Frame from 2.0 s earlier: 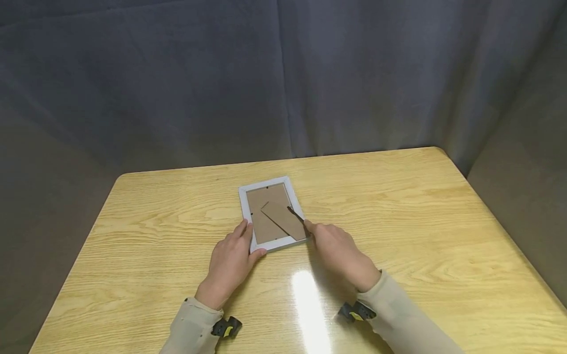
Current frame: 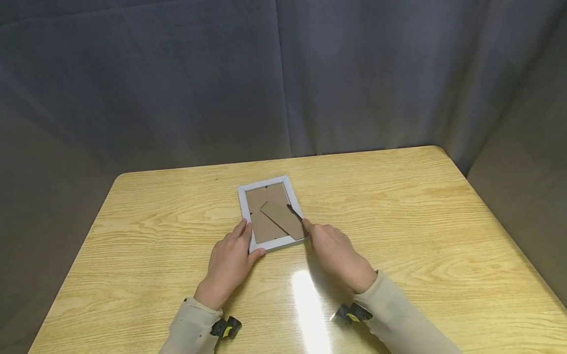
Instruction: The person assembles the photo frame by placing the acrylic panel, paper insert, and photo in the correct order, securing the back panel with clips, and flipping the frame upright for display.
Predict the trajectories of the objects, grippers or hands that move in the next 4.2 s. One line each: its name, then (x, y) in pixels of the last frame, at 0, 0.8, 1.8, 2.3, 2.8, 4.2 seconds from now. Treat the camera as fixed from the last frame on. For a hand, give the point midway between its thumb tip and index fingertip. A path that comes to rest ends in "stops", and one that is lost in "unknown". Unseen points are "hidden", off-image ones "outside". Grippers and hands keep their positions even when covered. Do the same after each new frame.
black and yellow screwdriver: (309, 231) (309, 230) (309, 232) (307, 244) (311, 247) (311, 249)
right hand: (307, 224) (307, 222) (302, 223) (303, 237) (304, 241) (307, 244)

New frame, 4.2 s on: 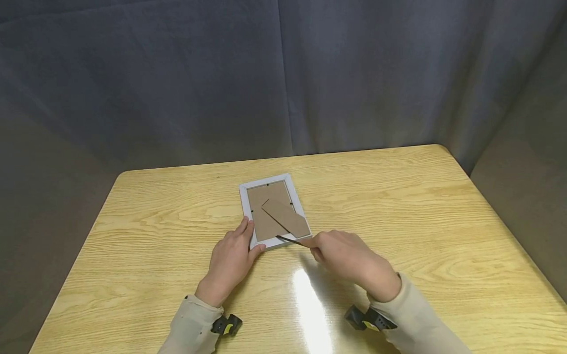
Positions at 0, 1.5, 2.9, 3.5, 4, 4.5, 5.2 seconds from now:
black and yellow screwdriver: (312, 248) (308, 248) (310, 245) (310, 246) (314, 241) (317, 236) (317, 226)
right hand: (308, 243) (309, 246) (307, 241) (308, 240) (308, 235) (310, 230) (310, 222)

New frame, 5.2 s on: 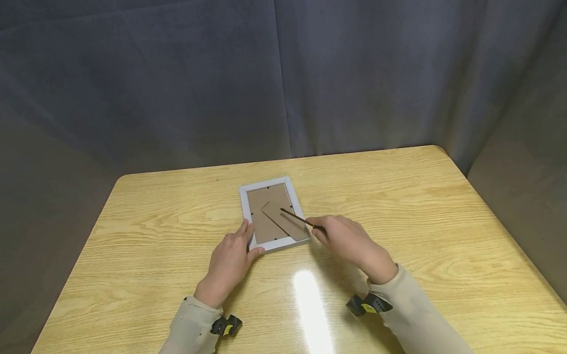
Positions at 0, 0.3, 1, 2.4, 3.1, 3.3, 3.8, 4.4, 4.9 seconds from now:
black and yellow screwdriver: (315, 227) (317, 223) (323, 215) (350, 201) (358, 202) (360, 202) stops
right hand: (309, 223) (310, 220) (318, 210) (347, 200) (357, 202) stops

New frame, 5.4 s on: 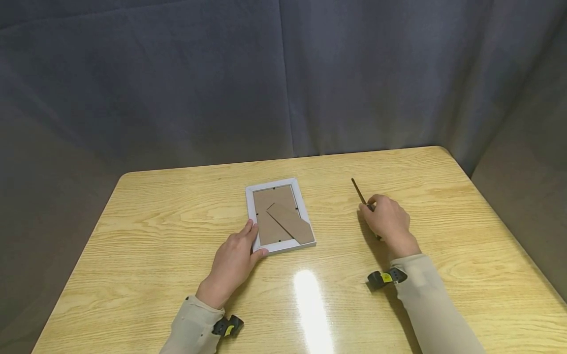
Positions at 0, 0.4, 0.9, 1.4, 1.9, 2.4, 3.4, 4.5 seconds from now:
gray photo frame: (279, 215) (279, 215) (279, 215) (279, 215) (279, 215) (280, 216) (279, 213) (273, 198)
right hand: (361, 202) (362, 199) (360, 196) (341, 202) (319, 212) (307, 227) (305, 229) (295, 221)

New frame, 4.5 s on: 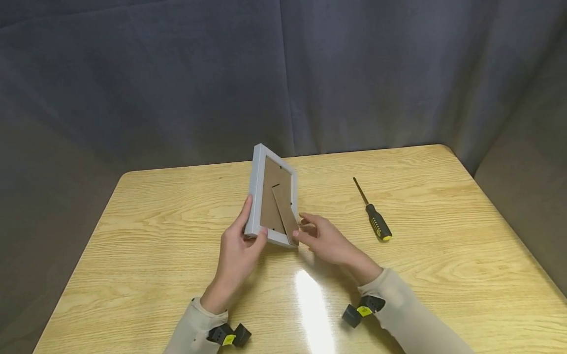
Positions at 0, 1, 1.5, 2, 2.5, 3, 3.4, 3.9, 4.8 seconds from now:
gray photo frame: (274, 198) (295, 199) (294, 202) (292, 206) (288, 207) (286, 208) (286, 208) (287, 209) (289, 216)
left hand: (262, 210) (291, 228) (303, 240) (285, 223) (253, 203) (255, 204) (256, 204) (258, 210) (262, 218)
right hand: (296, 220) (303, 196) (302, 199) (309, 204) (308, 205) (308, 204) (308, 199) (309, 198) (314, 207)

